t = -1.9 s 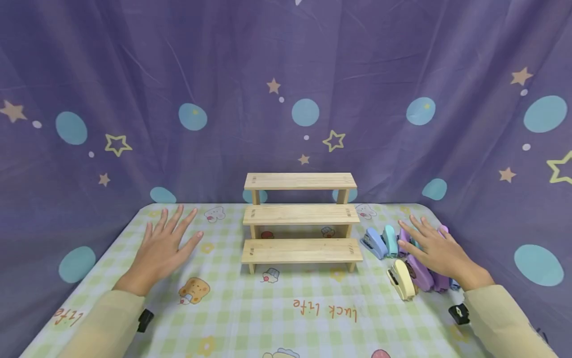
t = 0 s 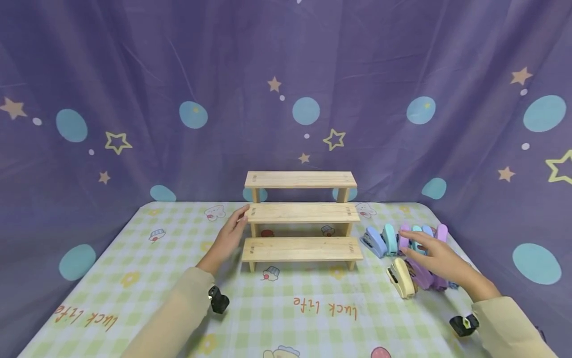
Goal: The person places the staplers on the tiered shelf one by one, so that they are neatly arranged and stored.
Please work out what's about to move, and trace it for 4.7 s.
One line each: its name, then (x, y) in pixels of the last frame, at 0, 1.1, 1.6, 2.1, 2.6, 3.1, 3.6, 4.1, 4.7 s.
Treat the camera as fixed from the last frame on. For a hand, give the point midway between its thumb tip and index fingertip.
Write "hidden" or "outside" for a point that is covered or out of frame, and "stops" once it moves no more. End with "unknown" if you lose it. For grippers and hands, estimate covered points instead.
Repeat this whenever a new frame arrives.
pale yellow stapler: (402, 278) (402, 277) (400, 277) (396, 265) (385, 240) (355, 220) (318, 202) (293, 180) (277, 166)
right hand: (394, 241) (393, 279) (398, 285) (394, 270) (380, 246) (351, 226) (313, 209) (288, 186) (272, 172)

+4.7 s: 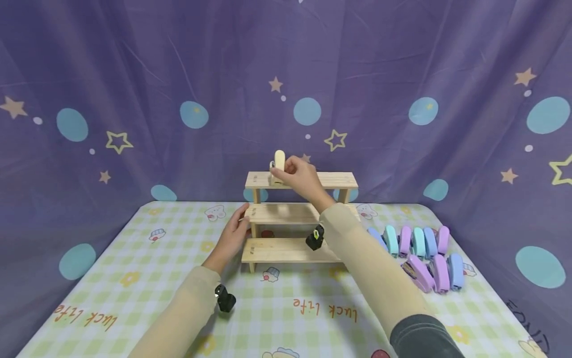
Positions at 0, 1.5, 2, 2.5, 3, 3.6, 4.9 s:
right hand: (272, 173) (268, 171) (273, 167) (294, 176) (320, 191) (366, 218) (414, 266)

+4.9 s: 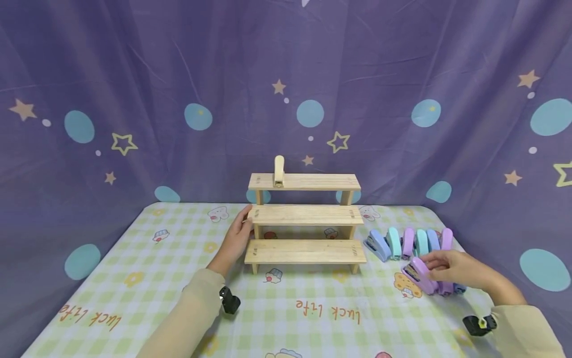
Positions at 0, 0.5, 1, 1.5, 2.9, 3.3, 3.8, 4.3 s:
purple stapler: (421, 275) (419, 277) (420, 276) (417, 274) (371, 217) (349, 201) (330, 186) (313, 169)
right hand: (417, 268) (417, 282) (419, 288) (416, 282) (367, 228) (343, 209) (322, 194) (306, 179)

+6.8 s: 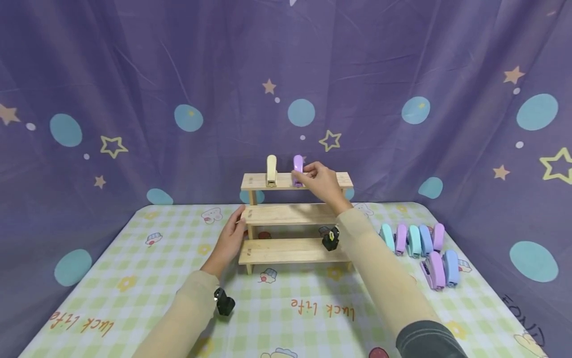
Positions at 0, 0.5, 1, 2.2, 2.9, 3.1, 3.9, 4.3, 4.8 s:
blue stapler: (369, 242) (369, 242) (369, 242) (372, 242) (370, 243) (371, 243) (372, 244) (374, 238) (378, 217)
right hand: (292, 173) (301, 176) (326, 184) (364, 229) (368, 243) (367, 245) (367, 251) (369, 243) (374, 221)

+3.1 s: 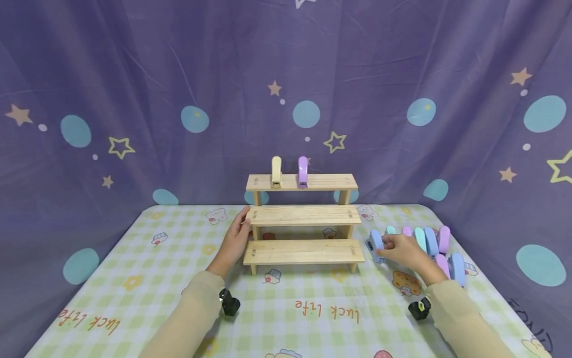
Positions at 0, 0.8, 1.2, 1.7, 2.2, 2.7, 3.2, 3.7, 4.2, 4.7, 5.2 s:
blue stapler: (376, 245) (377, 246) (379, 239) (382, 218) (377, 198) (358, 183) (340, 171) (329, 169) stops
right hand: (372, 247) (371, 252) (374, 244) (378, 222) (374, 203) (354, 189) (336, 176) (325, 174) stops

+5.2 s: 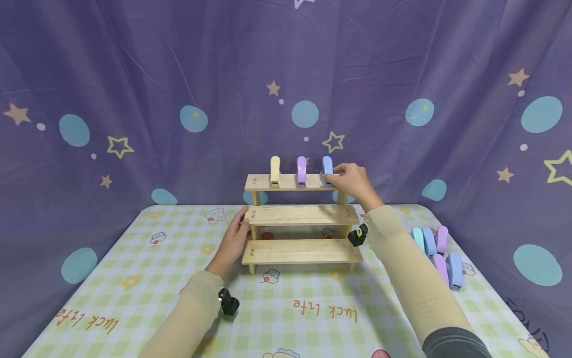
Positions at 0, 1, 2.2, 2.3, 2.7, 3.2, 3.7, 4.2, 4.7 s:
right hand: (321, 174) (334, 178) (377, 217) (378, 220) (384, 231) (384, 239) (380, 244) (378, 249) (379, 249)

